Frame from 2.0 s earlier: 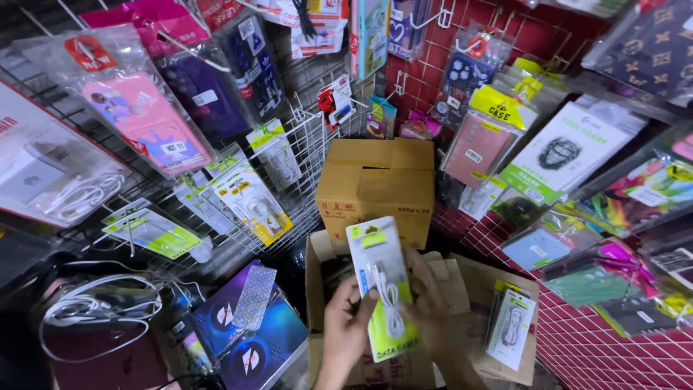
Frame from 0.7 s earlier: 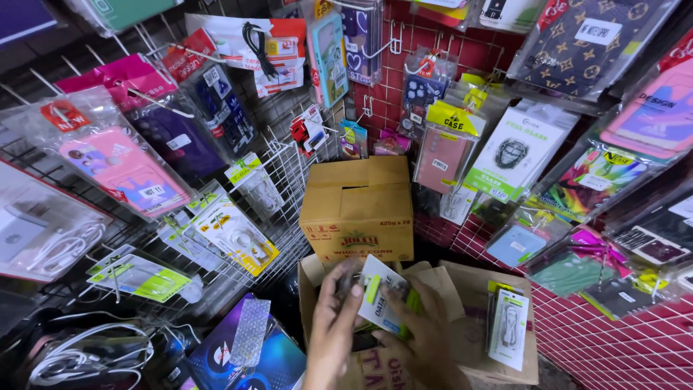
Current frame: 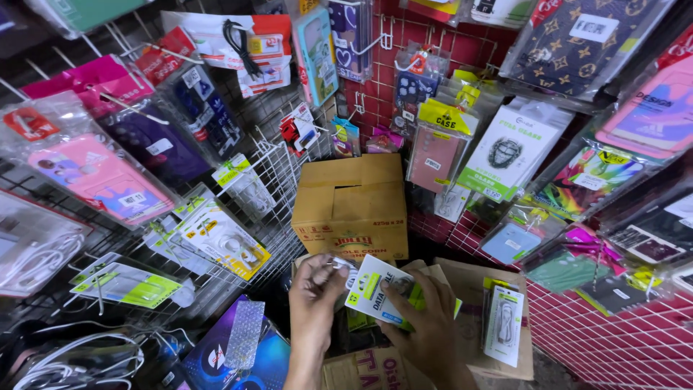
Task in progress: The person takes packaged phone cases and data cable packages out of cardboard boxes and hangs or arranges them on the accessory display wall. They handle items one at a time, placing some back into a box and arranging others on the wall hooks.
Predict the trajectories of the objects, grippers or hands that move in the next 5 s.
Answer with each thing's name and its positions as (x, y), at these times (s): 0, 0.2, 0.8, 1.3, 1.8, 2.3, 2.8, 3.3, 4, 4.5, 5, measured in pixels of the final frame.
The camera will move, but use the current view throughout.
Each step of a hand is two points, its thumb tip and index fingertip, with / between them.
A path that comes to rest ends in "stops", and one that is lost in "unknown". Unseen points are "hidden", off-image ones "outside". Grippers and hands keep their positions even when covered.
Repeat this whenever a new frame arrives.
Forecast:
green and white data cable package: (390, 294) (396, 293) (398, 310) (400, 309) (377, 254) (383, 190) stops
red and white cable package: hidden hidden hidden hidden hidden (340, 282) (340, 282) (338, 288) (337, 295) (334, 288) (363, 317)
left hand: (343, 271)/(334, 259) (323, 260)/(314, 250) (388, 292)/(378, 262) (397, 290)/(376, 253) (373, 242)/(372, 233) (383, 181)/(383, 176) (392, 180)/(378, 179) (370, 252)/(372, 250) (348, 300)/(340, 295) (346, 302)/(340, 295) (333, 290)/(339, 286)
right hand: (383, 324)/(386, 289) (390, 321)/(395, 284) (425, 288)/(380, 299) (396, 318)/(395, 291) (413, 289)/(422, 263) (463, 334)/(464, 322) (477, 336)/(476, 327) (470, 332)/(462, 324) (492, 372)/(484, 369) (450, 341)/(444, 334) (376, 315)/(371, 304)

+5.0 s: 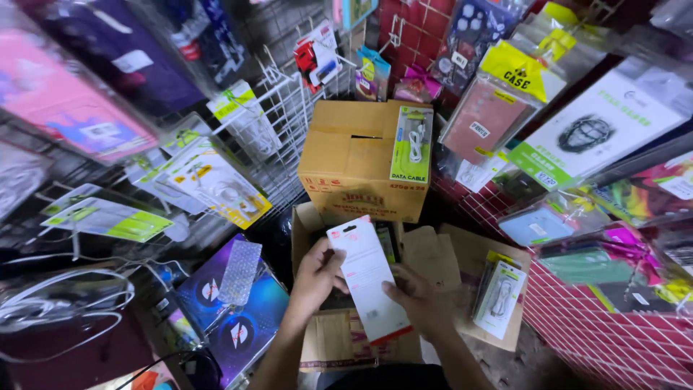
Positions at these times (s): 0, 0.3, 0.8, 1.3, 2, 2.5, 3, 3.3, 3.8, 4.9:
red and white cable package: (370, 280) (374, 272) (393, 269) (402, 278) (400, 284) (376, 267) (381, 282) (377, 290) (377, 298) (393, 299)
left hand: (343, 252)/(349, 248) (359, 272)/(365, 259) (398, 318)/(370, 265) (402, 350)/(409, 306) (398, 317)/(393, 269) (372, 277)/(353, 236) (357, 276)/(340, 229) (341, 262)/(343, 242) (290, 234)/(289, 223) (397, 284)/(368, 246)
right hand: (387, 284)/(381, 270) (387, 287)/(385, 265) (416, 275)/(385, 266) (437, 275)/(395, 267) (429, 287)/(393, 278) (393, 322)/(392, 279) (385, 336)/(391, 295) (379, 338)/(383, 301) (379, 334)/(386, 302) (390, 319)/(393, 275)

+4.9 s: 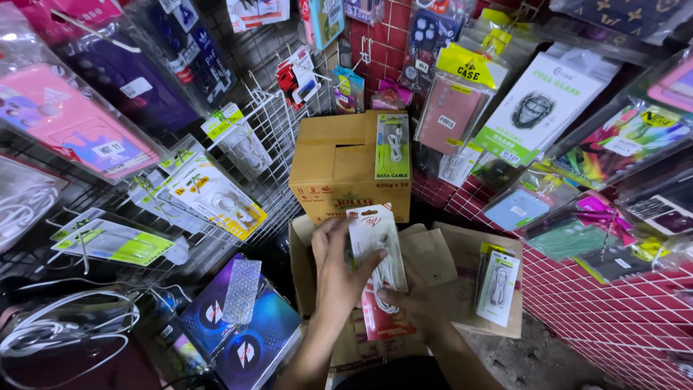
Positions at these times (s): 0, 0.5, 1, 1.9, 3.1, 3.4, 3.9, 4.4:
red and white cable package: (381, 275) (366, 245) (352, 145) stops
green and white data cable package: hidden hidden (347, 245) (347, 245) (356, 262) (355, 274) (364, 278) (390, 281)
left hand: (380, 254)/(350, 220) (362, 243)/(358, 227) (354, 141)/(350, 131) (340, 161)/(341, 155) (361, 272)/(359, 276) (345, 297)/(359, 288) (361, 310)/(372, 286) (397, 349)/(372, 285)
right hand: (380, 293)/(380, 256) (387, 278)/(395, 241) (417, 259)/(417, 242) (414, 257)/(411, 247) (414, 274)/(408, 267) (391, 279)/(388, 263) (388, 287)/(390, 271) (422, 272)/(390, 267)

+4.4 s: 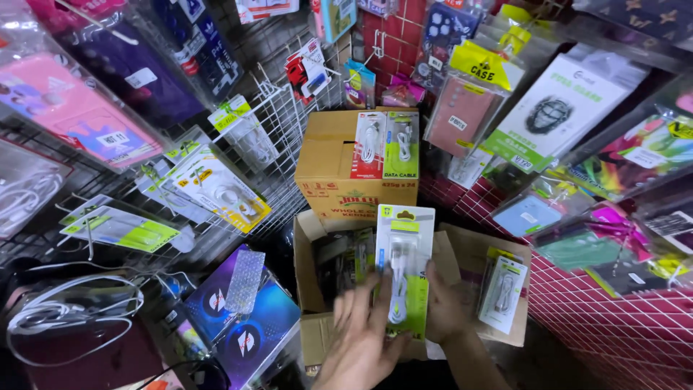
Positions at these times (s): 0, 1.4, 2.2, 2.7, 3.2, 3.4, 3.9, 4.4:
green and white data cable package: (402, 271) (377, 268) (406, 257) (386, 252) (385, 254) (384, 258) (347, 182) (395, 149)
left hand: (405, 335)/(384, 273) (360, 269)/(349, 239) (317, 225)/(313, 209) (379, 239)/(365, 206) (379, 260)/(374, 239) (378, 261)/(374, 248) (340, 181)/(336, 173) (394, 141)/(392, 139)
right hand: (432, 266)/(400, 260) (383, 300)/(385, 257) (427, 247)/(406, 238) (403, 247)/(384, 241) (381, 268)/(388, 232) (375, 269)/(385, 233) (409, 277)/(417, 251) (444, 303)/(444, 292)

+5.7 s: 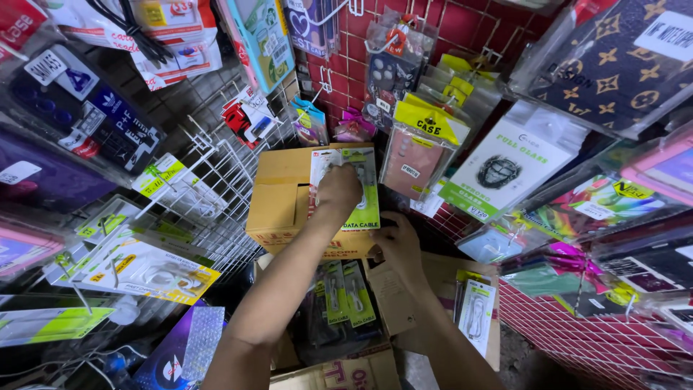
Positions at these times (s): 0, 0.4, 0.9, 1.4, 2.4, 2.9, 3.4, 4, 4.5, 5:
green and white data cable package: (358, 295) (358, 295) (358, 295) (357, 270) (344, 322) (336, 329) (352, 332) (358, 346) (350, 365) (350, 353)
left hand: (352, 181)/(347, 176) (345, 181)/(342, 177) (348, 310)/(342, 315) (371, 288)/(368, 272) (327, 351)/(324, 327) (359, 382)/(329, 352) (339, 372)/(346, 347) outside/(364, 377) outside/(330, 350) (302, 344)/(303, 323)
right hand: (372, 233)/(381, 216) (385, 238)/(394, 219) (416, 311)/(415, 296) (432, 343)/(433, 332) (382, 324)/(370, 319) (373, 317)/(342, 312) (379, 338)/(365, 320) (398, 322)/(356, 319) (382, 346)/(347, 344) (363, 379)/(349, 353)

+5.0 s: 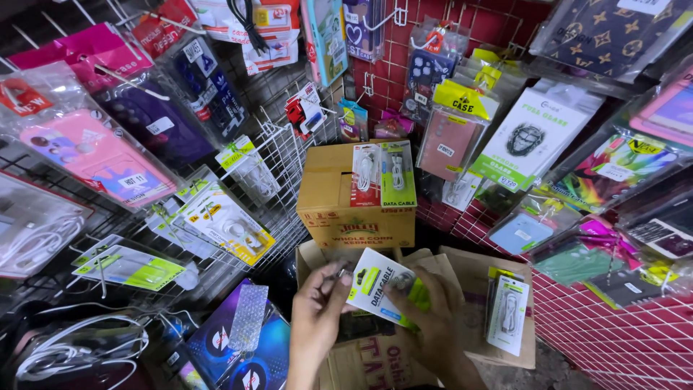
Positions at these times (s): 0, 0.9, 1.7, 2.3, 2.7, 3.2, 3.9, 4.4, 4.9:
green and white data cable package: (388, 289) (418, 290) (400, 292) (384, 285) (331, 197) (326, 178) (337, 184) stops
left hand: (347, 280)/(347, 267) (312, 254)/(311, 240) (397, 274)/(364, 231) (379, 286)/(376, 274) (327, 193)/(327, 188) (327, 168)/(325, 163) (344, 234)/(343, 229) (374, 295)/(361, 287) (375, 296)/(365, 286)
right hand: (397, 320)/(387, 289) (431, 293)/(412, 282) (402, 309)/(400, 281) (387, 303)/(394, 262) (410, 298)/(416, 274) (437, 319)/(442, 301) (439, 316)/(439, 302) (448, 331)/(446, 324) (438, 324)/(435, 317)

